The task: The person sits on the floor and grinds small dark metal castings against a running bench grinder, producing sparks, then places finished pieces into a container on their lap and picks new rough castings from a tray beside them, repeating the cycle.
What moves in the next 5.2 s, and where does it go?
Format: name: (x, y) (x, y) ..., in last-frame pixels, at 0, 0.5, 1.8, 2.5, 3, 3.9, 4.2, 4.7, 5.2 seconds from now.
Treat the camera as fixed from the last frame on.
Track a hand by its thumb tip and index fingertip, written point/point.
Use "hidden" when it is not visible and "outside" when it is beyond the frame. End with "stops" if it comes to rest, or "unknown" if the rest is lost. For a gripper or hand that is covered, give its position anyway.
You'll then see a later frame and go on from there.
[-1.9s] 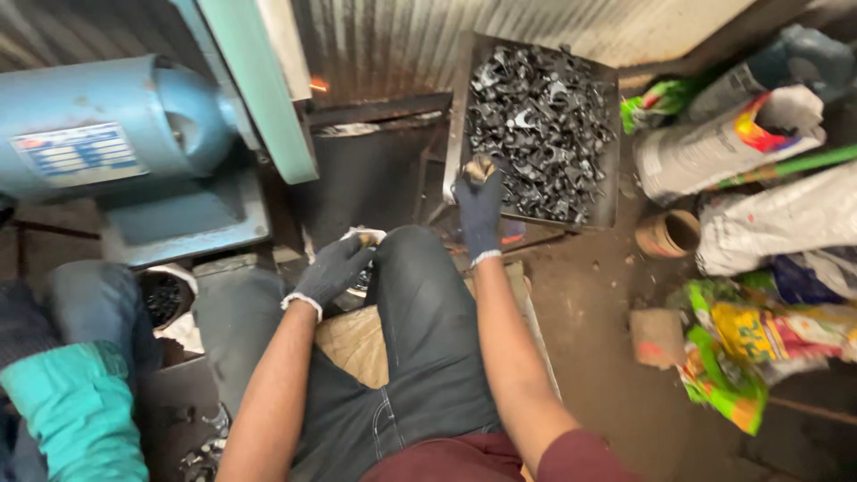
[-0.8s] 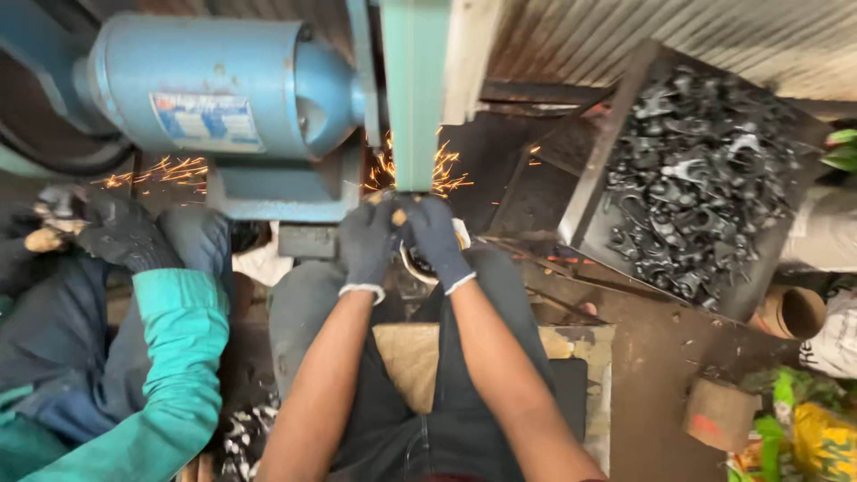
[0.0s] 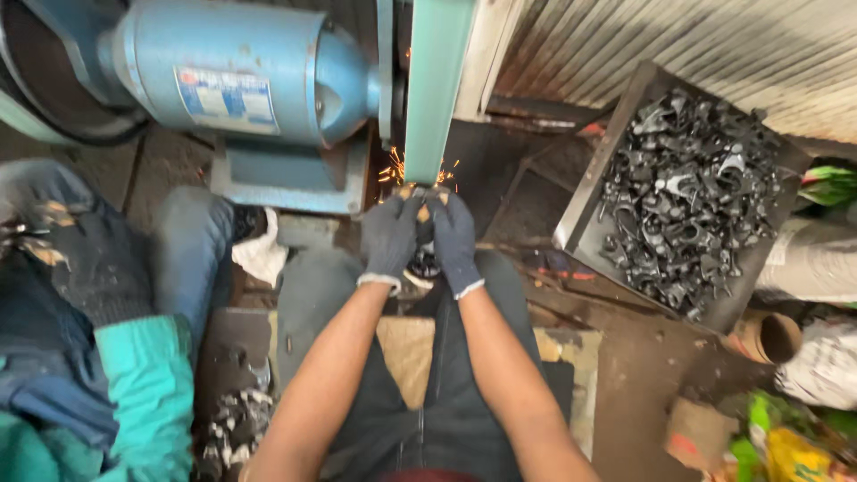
small dark metal fork casting: (420, 191) (437, 209) (436, 212) (413, 195) (425, 192) (434, 234) (418, 211) (430, 202) (424, 194)
left hand: (417, 197)/(408, 210) (434, 219)/(413, 224) (425, 222)/(423, 204) (406, 196)/(400, 208) (422, 198)/(421, 206) (428, 233)/(434, 238) (409, 211)/(410, 218) (419, 210)/(421, 216) (414, 188)/(408, 201)
right hand: (434, 200)/(427, 194) (444, 222)/(443, 213) (442, 214)/(434, 210) (424, 200)/(425, 201) (441, 192)/(435, 190) (430, 256)/(426, 218) (413, 220)/(406, 202) (424, 225)/(416, 201) (414, 205)/(409, 189)

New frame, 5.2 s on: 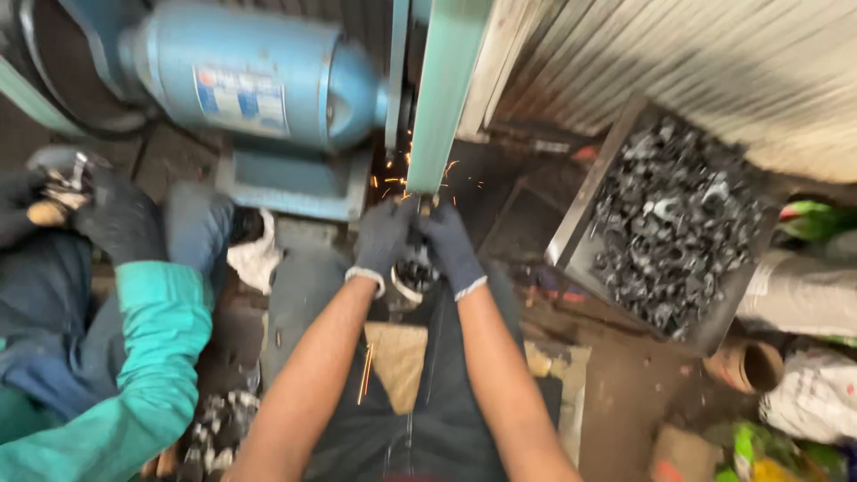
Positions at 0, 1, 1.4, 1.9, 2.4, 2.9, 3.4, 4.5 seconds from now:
small dark metal fork casting: (423, 205) (436, 215) (452, 189) (542, 220) hidden hidden hidden hidden
small dark metal fork casting: hidden hidden hidden hidden (613, 239) (459, 252) (435, 223) (419, 203)
left hand: (414, 198)/(407, 211) (426, 221)/(420, 226) (431, 217)/(436, 218) (435, 243)/(428, 233) (466, 266)/(458, 266) (451, 256)/(450, 231) (426, 240)/(403, 236) (410, 208)/(403, 210)
right hand: (413, 216)/(408, 200) (430, 230)/(436, 207) (447, 195)/(453, 180) (533, 234)/(542, 220) (590, 243)/(607, 233) (470, 255)/(460, 247) (443, 237)/(432, 231) (425, 217)/(419, 209)

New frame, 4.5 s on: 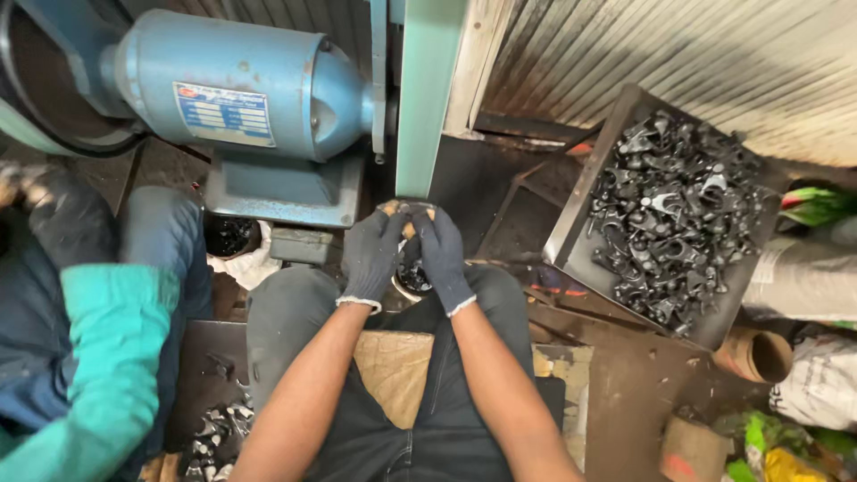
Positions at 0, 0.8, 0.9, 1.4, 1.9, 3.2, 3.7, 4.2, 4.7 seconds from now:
small dark metal fork casting: (412, 208) (421, 224) (419, 215) (418, 216) (425, 220) (435, 208) (423, 231) (418, 237) (416, 210)
left hand: (403, 213)/(396, 215) (416, 224)/(412, 219) (413, 217)/(412, 221) (412, 216)/(407, 231) (414, 232)/(410, 223) (430, 213)/(426, 224) (416, 236)/(410, 230) (409, 231)/(420, 240) (409, 213)/(412, 210)
right hand: (419, 221)/(412, 214) (429, 234)/(431, 228) (429, 223)/(429, 217) (425, 230)/(422, 233) (433, 221)/(426, 220) (446, 207)/(442, 210) (417, 254)/(428, 223) (409, 262)/(405, 225) (414, 219)/(408, 205)

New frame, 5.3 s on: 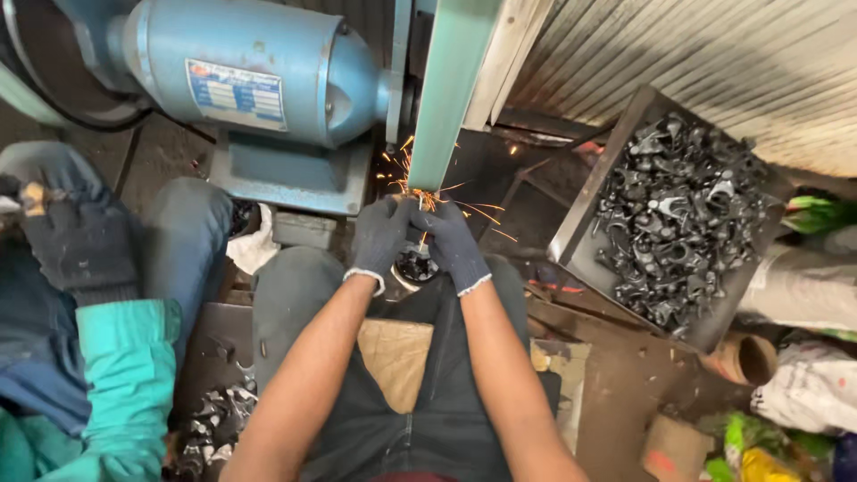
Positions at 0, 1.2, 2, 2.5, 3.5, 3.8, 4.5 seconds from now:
small dark metal fork casting: (420, 205) (442, 216) (445, 201) hidden hidden hidden hidden
small dark metal fork casting: hidden hidden hidden hidden (456, 227) (452, 241) (414, 207)
left hand: (412, 198)/(404, 209) (434, 226)/(423, 235) (436, 229)/(451, 215) (460, 269)/(450, 264) (442, 231)/(445, 236) (439, 246)/(449, 229) (404, 205)/(395, 210)
right hand: (415, 209)/(408, 194) (446, 218)/(448, 198) (458, 198)/(459, 185) (594, 266)/(613, 249) (460, 235)/(462, 216) (466, 240)/(454, 232) (418, 208)/(411, 204)

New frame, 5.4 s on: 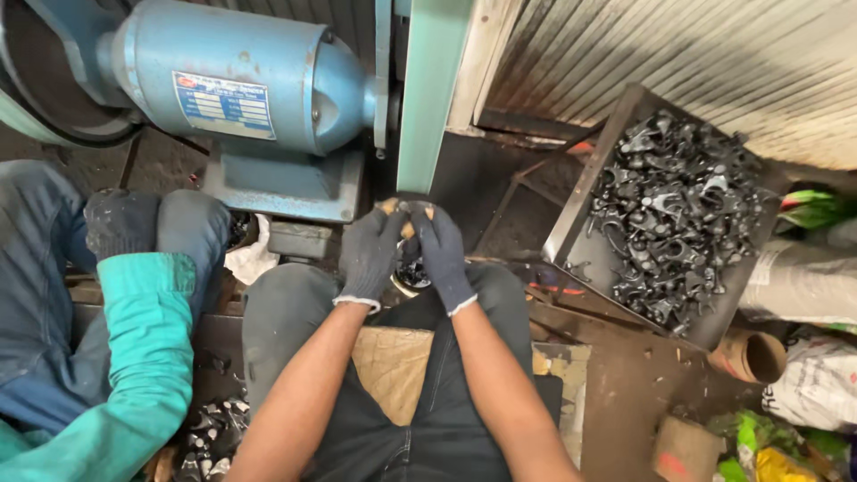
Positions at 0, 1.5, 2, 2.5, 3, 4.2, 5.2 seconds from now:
small dark metal fork casting: (410, 208) (433, 206) (410, 219) (416, 202) (432, 206) (413, 205) (423, 230)
left hand: (400, 217)/(393, 220) (426, 209)/(419, 217) (402, 219)/(398, 217) (406, 209)/(401, 210) (430, 209)/(424, 221) (408, 210)/(411, 215) (412, 227)/(409, 241)
right hand: (419, 218)/(412, 212) (438, 214)/(436, 215) (423, 225)/(416, 228) (426, 208)/(425, 206) (446, 205)/(441, 204) (406, 211)/(401, 209) (414, 250)/(409, 217)

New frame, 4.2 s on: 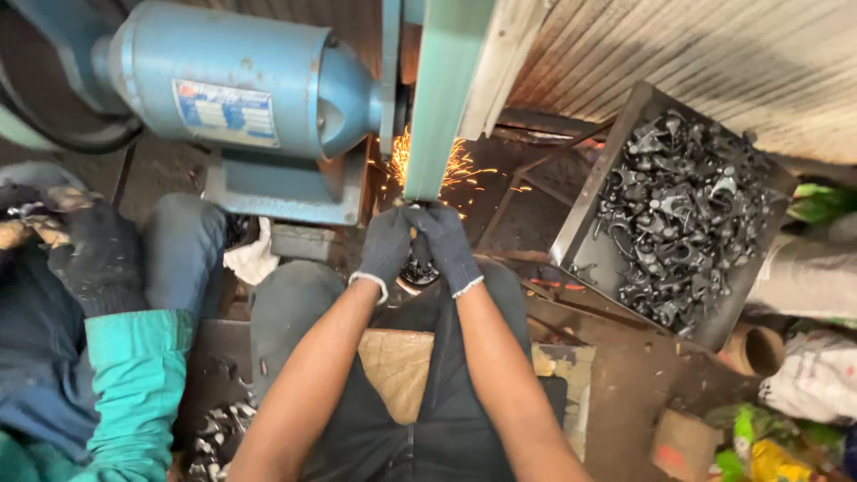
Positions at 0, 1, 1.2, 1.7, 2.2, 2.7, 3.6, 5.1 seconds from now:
small dark metal fork casting: (416, 206) (428, 232) (417, 204) (437, 221) (446, 194) hidden hidden hidden
small dark metal fork casting: hidden hidden hidden hidden hidden hidden (444, 250) (417, 208)
left hand: (412, 211)/(415, 216) (416, 229)/(413, 243) (410, 214)/(420, 221) (428, 231)/(421, 240) (435, 224)/(445, 213) (449, 265)/(440, 259) (434, 255)/(432, 220) (409, 217)/(399, 229)
right hand: (410, 212)/(405, 210) (419, 253)/(414, 220) (412, 222)/(404, 207) (439, 228)/(439, 209) (450, 185)/(449, 173) (577, 260)/(611, 251) (457, 254)/(450, 249) (427, 217)/(420, 212)

